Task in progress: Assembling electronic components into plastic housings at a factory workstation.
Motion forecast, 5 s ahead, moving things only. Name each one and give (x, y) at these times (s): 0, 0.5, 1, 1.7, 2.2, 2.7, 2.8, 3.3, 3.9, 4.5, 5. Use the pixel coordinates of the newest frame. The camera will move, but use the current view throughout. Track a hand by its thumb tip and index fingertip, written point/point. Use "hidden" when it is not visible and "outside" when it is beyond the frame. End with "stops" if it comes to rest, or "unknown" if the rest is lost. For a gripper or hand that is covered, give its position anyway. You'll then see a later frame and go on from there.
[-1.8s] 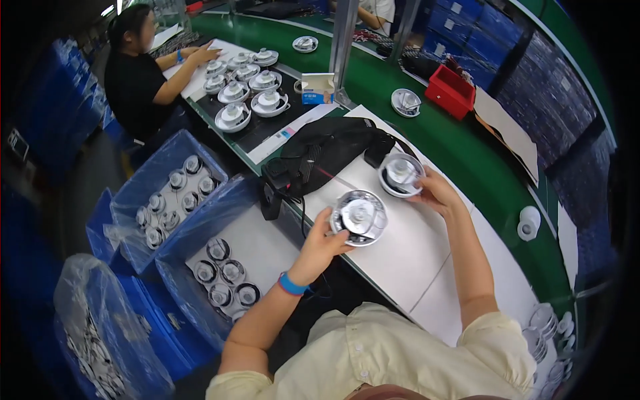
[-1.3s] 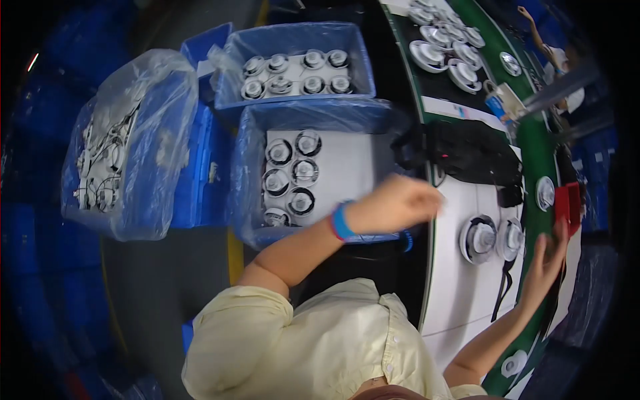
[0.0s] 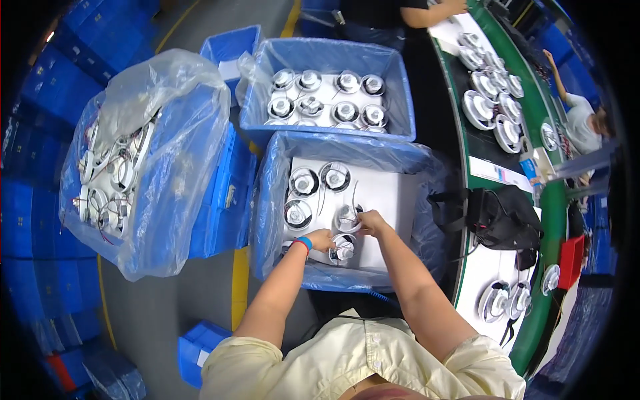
round white speaker assembly with wires: (342, 249) (406, 198) (475, 346) (484, 350) stops
round white speaker assembly with wires: (348, 218) (478, 190) (503, 341) (509, 341) stops
round white speaker assembly with wires: (297, 213) (297, 213) (297, 213) (311, 211) (300, 214) (274, 213) (290, 211) (365, 187) (453, 378) (467, 385) (467, 385)
round white speaker assembly with wires: (336, 176) (336, 176) (336, 176) (336, 176) (336, 176) (333, 185) (354, 200) (442, 173) (502, 370) (496, 369) (496, 369)
left hand: (337, 245)/(332, 246) (381, 196)/(380, 189) (471, 336)/(467, 333) (322, 196)/(323, 194) (320, 230)/(309, 225) (291, 218)/(289, 216) (314, 217)/(307, 217) (361, 206)/(368, 198) (452, 375)/(456, 368) (452, 395)/(464, 378) (306, 181)/(303, 175)
right hand: (359, 216)/(358, 218) (477, 195)/(472, 181) (496, 346)/(498, 339) (496, 272)/(499, 236) (352, 193)/(360, 182) (331, 194)/(329, 194) (354, 199)/(351, 201) (430, 179)/(423, 175) (495, 378)/(495, 370) (481, 391)/(489, 388) (548, 362)/(566, 344)

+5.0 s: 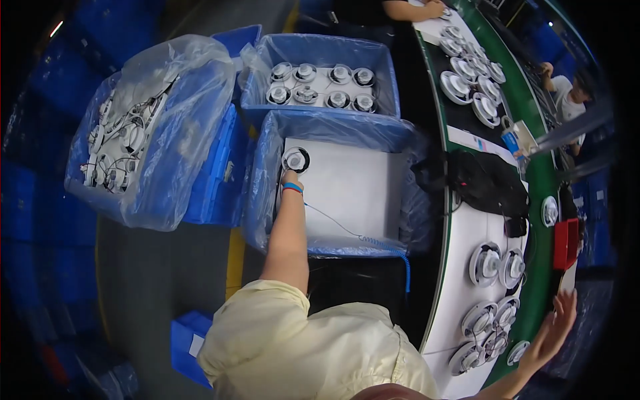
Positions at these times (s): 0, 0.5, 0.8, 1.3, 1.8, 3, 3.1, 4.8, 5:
round white speaker assembly with wires: (295, 160) (298, 158) (326, 147) (366, 155) (425, 150) (477, 364) (479, 363) (491, 364) (491, 364)
round white speaker assembly with wires: hidden hidden hidden (287, 219) (283, 230) (436, 383) (431, 388) (456, 384) (456, 384)
large white divider sheet: (342, 195) (342, 195) (342, 195) (342, 195) (342, 195) (342, 195) (342, 195) (322, 192) (327, 189)
left hand: (292, 164)/(290, 159) (290, 166)/(291, 167) (315, 157)/(319, 159) (333, 172)/(336, 174) (277, 223)/(277, 222) (432, 371)/(446, 360) (428, 377)/(442, 366) (278, 186)/(266, 186) (300, 177)/(295, 171)
right hand: (553, 319)/(569, 297) (470, 197)/(457, 176) (383, 145)/(383, 142) (390, 136)/(371, 148) (456, 129)/(428, 138) (471, 383)/(470, 373) (473, 381)/(472, 371) (521, 397)/(529, 392) (533, 379)/(542, 370)

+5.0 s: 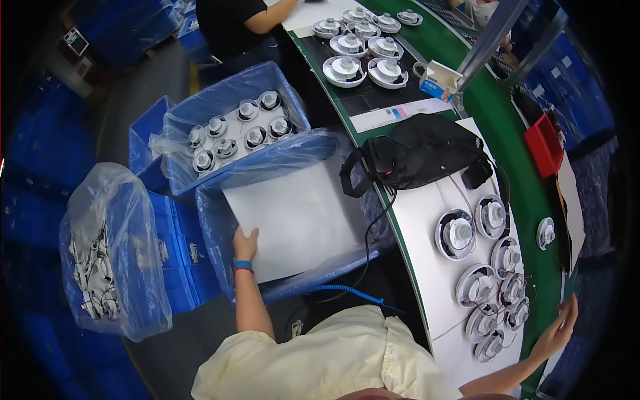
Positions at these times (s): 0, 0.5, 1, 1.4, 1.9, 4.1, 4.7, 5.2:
round white speaker assembly with wires: (517, 313) (517, 313) (517, 313) (517, 313) (517, 313) (517, 313) (512, 308) (515, 293)
large white divider sheet: (295, 220) (195, 152) (334, 109) (438, 133) (550, 265) hidden hidden hidden
left hand: (258, 229)/(252, 225) (147, 248)/(135, 240) (223, 198)/(220, 187) (358, 185)/(347, 162) (506, 244)/(502, 234) (355, 121)/(359, 117) (435, 268)/(446, 245) (452, 261)/(464, 235)
right hand: (568, 312)/(574, 299) (520, 244)/(519, 228) (411, 191)/(392, 154) (541, 228)/(532, 217) (523, 374)/(531, 356) outside (523, 316)/(522, 303) (520, 301)/(523, 290)

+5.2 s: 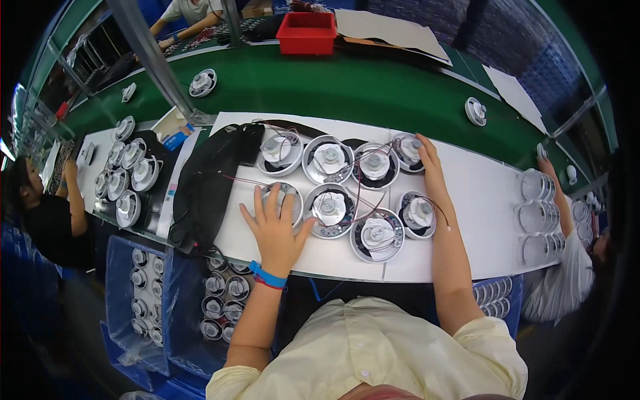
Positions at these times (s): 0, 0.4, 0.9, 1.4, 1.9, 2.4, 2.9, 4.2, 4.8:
round white speaker assembly with wires: (279, 204) (261, 199) stops
round white speaker assembly with wires: (377, 235) (377, 235) (382, 236) (381, 224) stops
round white speaker assembly with wires: (410, 152) (408, 152) (408, 152) (407, 148) (422, 150) (465, 173) (465, 209) stops
round white speaker assembly with wires: (418, 214) (418, 214) (402, 198) (402, 184) stops
white and clear plastic housing: hidden hidden hidden hidden hidden (535, 215) (535, 215) (473, 250) (473, 256)
left hand: (312, 220)/(293, 197) (282, 216)/(283, 197) (382, 255)/(387, 233) (385, 251)/(394, 239) (388, 245)/(395, 236) (450, 250)/(463, 248) (438, 289)/(445, 277) (460, 230)/(464, 226) (462, 234)/(466, 229)
right hand: (424, 148)/(418, 137) (444, 184)/(439, 173) (409, 201)/(418, 186) (424, 154)/(423, 155) (431, 150)/(424, 145) (462, 167)/(454, 164) (510, 202)/(517, 191) (498, 256)/(472, 221) (484, 266)/(468, 227)

